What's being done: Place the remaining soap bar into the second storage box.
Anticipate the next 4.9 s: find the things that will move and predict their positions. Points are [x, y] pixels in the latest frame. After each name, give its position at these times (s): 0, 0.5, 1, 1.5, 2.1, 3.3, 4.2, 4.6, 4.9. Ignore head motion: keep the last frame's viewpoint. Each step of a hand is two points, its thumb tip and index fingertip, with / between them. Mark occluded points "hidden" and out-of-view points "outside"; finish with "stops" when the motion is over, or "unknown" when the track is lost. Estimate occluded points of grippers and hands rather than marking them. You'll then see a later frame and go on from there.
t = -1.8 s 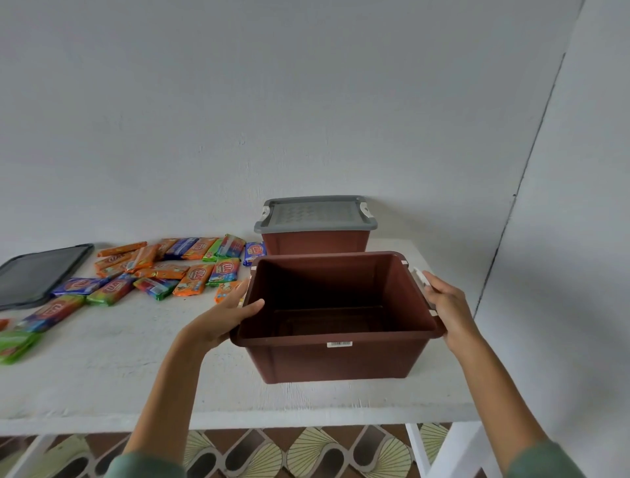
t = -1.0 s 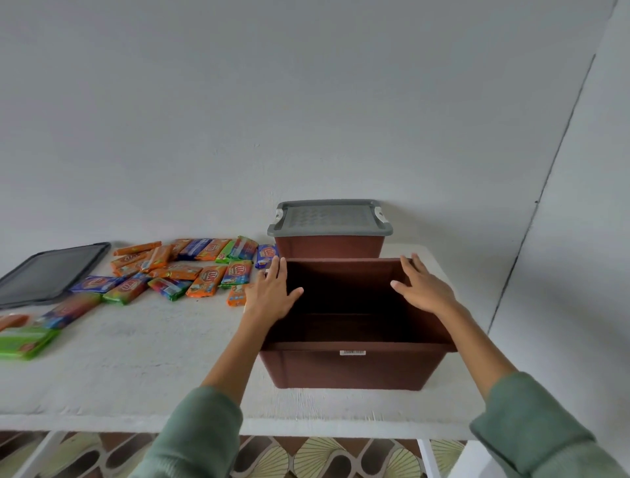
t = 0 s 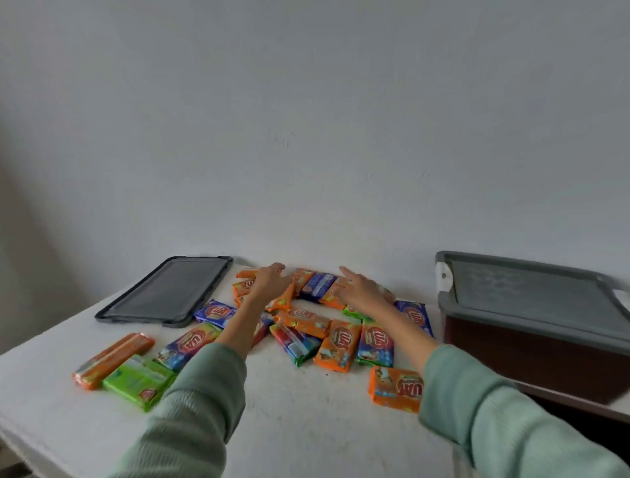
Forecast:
orange soap bar: [282, 298] [278, 292] [315, 255] [570, 396] outside outside stops
orange soap bar: [305, 321] [290, 319] [366, 253] outside outside outside stops
rainbow soap bar: [259, 328] [259, 328] [259, 328] [259, 328] [259, 328] hidden [254, 326] [300, 287] [460, 312]
rainbow soap bar: [294, 342] [294, 342] [294, 342] [294, 342] [294, 342] [294, 342] [295, 342] [338, 283] [549, 330]
left hand: [289, 279]/[283, 268] [294, 289]/[286, 285] [323, 255]/[313, 242] [599, 424]/[596, 356] outside [335, 284]/[336, 276] [271, 335]/[267, 316] [315, 289]/[310, 265] [469, 332]/[473, 289]
right hand: [333, 288]/[340, 265] [284, 327]/[294, 302] [358, 267]/[370, 239] outside/[626, 346] outside [380, 310]/[369, 285] [287, 337]/[282, 312] [323, 282]/[319, 245] [511, 334]/[480, 266]

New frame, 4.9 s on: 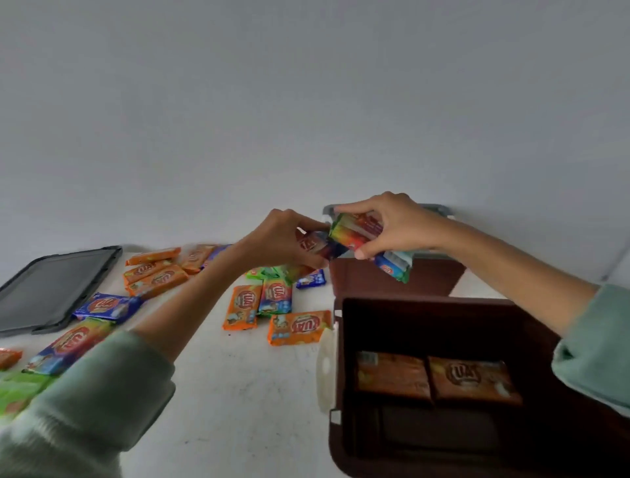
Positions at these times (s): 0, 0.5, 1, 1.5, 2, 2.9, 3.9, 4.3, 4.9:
rainbow soap bar: [315, 247] [420, 368] [416, 376] [399, 368] [399, 368] [399, 368] [399, 368] hidden hidden
rainbow soap bar: [369, 245] [473, 369] [467, 380] [486, 375] [486, 375] [486, 375] [486, 375] hidden hidden
orange soap bar: [242, 260] [242, 260] [242, 260] [242, 260] [242, 260] [248, 267] [350, 264] [423, 372] [422, 369]
rainbow soap bar: [280, 263] [280, 263] [280, 263] [280, 263] [280, 263] [288, 269] [434, 260] [490, 374] [468, 372]
left hand: [326, 263]/[331, 228] [413, 386]/[437, 350] [412, 373]/[430, 354] [329, 240]/[333, 235] [242, 244]/[241, 235] [255, 276]/[254, 261] [360, 281]/[376, 246] [414, 393]/[452, 358] [416, 384]/[438, 343]
right hand: [353, 256]/[330, 206] [479, 383]/[430, 340] [465, 369]/[426, 348] [356, 255]/[342, 232] [259, 254]/[272, 241] [274, 275]/[275, 252] [426, 287]/[382, 245] [510, 392]/[449, 352] [468, 389]/[437, 342]

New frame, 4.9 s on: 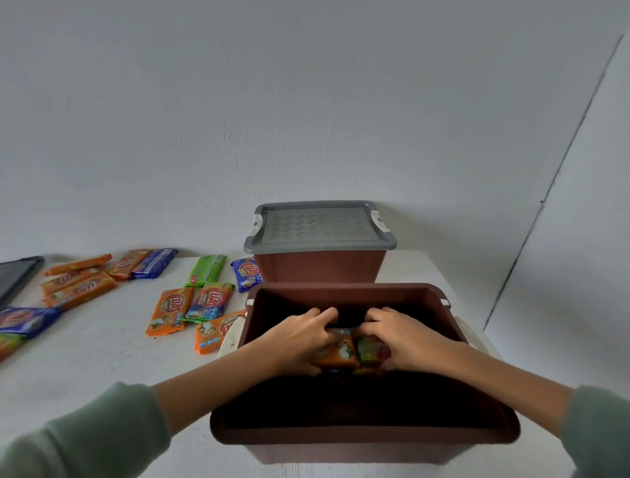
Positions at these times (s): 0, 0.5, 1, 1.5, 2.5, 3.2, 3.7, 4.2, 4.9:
orange soap bar: [333, 351] [318, 349] [318, 349] [318, 349] [318, 349] hidden hidden hidden hidden
rainbow soap bar: [374, 350] [392, 347] [392, 347] [392, 347] [392, 347] hidden hidden hidden hidden
orange soap bar: [170, 311] [170, 311] [170, 311] [172, 318] [198, 259] [333, 349] [329, 343] [324, 353] [324, 353]
rainbow soap bar: [210, 302] [210, 302] [210, 302] [210, 309] [270, 245] [382, 348] [370, 342] [396, 352] [396, 352]
left hand: [325, 366]/[347, 326] [318, 307]/[322, 289] [187, 284]/[173, 273] [188, 295]/[180, 286] [219, 259]/[225, 230] [334, 371]/[362, 327] [325, 365]/[347, 313] [205, 224]/[211, 216] [217, 276]/[212, 253]
right hand: [371, 365]/[348, 325] [334, 326]/[326, 306] [191, 283]/[190, 264] [189, 307]/[198, 284] [255, 265]/[237, 216] [395, 360]/[352, 318] [364, 352]/[342, 312] [227, 252]/[220, 234] [237, 283]/[237, 257]

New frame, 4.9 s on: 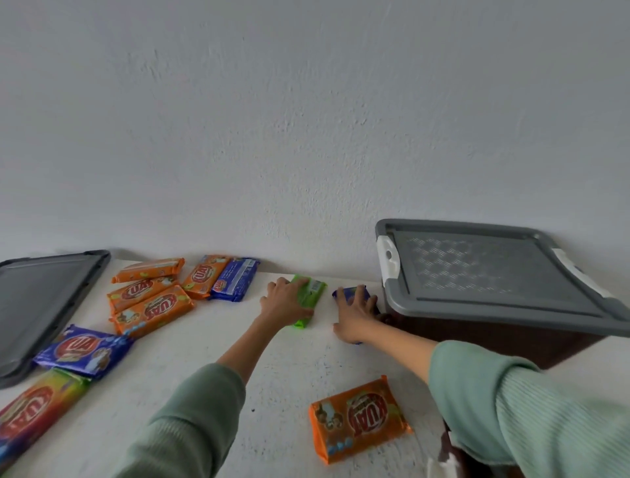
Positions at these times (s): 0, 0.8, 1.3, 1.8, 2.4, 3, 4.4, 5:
green soap bar: [304, 299] [260, 295] [471, 403] outside [542, 476] [519, 477] stops
blue soap bar: [354, 304] [322, 319] outside outside outside hidden hidden hidden
left hand: [314, 309]/[305, 274] [273, 300]/[263, 267] [520, 447]/[544, 371] outside outside/[602, 464] [215, 403]/[224, 379] outside/[157, 435] outside/[199, 407]
right hand: [343, 324]/[339, 284] [300, 328]/[291, 277] outside/[534, 341] outside outside/[612, 457] [347, 427]/[312, 377] [344, 463]/[278, 413] [341, 450]/[275, 394]

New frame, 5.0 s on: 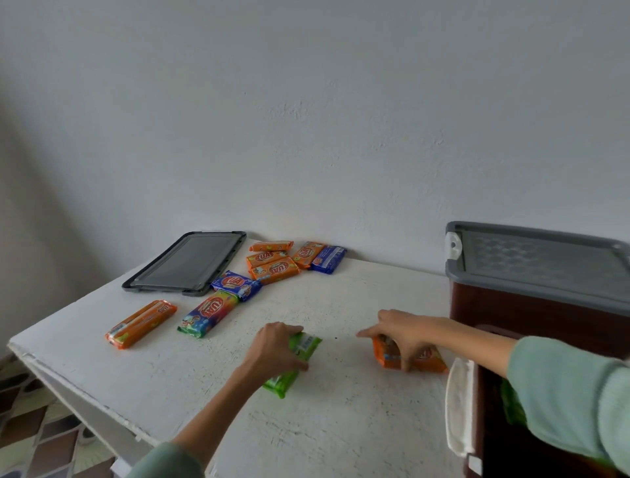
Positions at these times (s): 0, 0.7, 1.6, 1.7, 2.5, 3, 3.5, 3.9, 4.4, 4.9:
green soap bar: [292, 363] outside outside outside outside outside [554, 453] hidden hidden hidden
orange soap bar: [408, 355] outside outside outside outside outside hidden hidden hidden hidden
orange soap bar: [274, 270] [274, 270] [274, 270] [274, 270] [274, 270] [274, 270] [274, 270] [274, 270] [277, 272] [289, 289]
blue soap bar: [329, 258] [329, 258] [329, 258] [329, 258] [329, 258] [329, 258] [329, 258] [329, 258] [328, 263] [339, 278]
left hand: [310, 360]/[306, 322] outside outside outside outside/[578, 471] outside/[584, 476] [438, 301]/[437, 293] [296, 256]/[287, 238] [294, 276]/[286, 257] [297, 300]/[304, 274]
right hand: [398, 371]/[354, 327] outside outside outside outside outside [462, 325]/[439, 297] [328, 259]/[324, 238] [314, 276]/[325, 255] [321, 282]/[336, 260]

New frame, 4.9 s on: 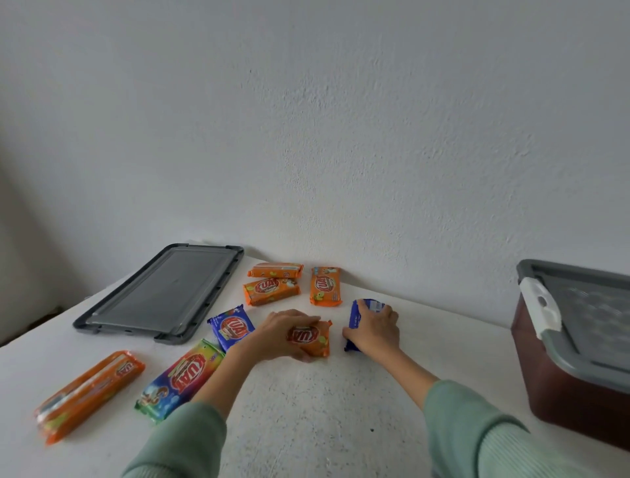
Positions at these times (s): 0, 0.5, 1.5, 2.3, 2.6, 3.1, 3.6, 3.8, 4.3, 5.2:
orange soap bar: [300, 338] [372, 305] outside outside outside outside stops
blue soap bar: [364, 322] [442, 317] outside outside outside hidden hidden hidden hidden hidden
orange soap bar: [275, 270] [275, 270] [275, 270] [275, 270] [275, 270] [275, 270] [275, 270] [275, 270] [286, 275] [438, 288]
orange soap bar: [326, 286] [326, 286] [326, 286] [326, 286] [326, 286] [326, 286] [326, 286] [323, 283] [325, 282] [561, 310]
left hand: [311, 355]/[319, 315] [388, 324]/[392, 281] outside outside outside [623, 464]/[609, 427] [285, 274]/[275, 255] [287, 276]/[279, 256] [287, 277]/[286, 268] [474, 329]/[464, 259]
right hand: [341, 328]/[361, 297] [416, 325]/[420, 269] outside outside outside outside [323, 294]/[318, 264] [307, 297]/[313, 271] [301, 295]/[323, 271] [569, 350]/[517, 248]

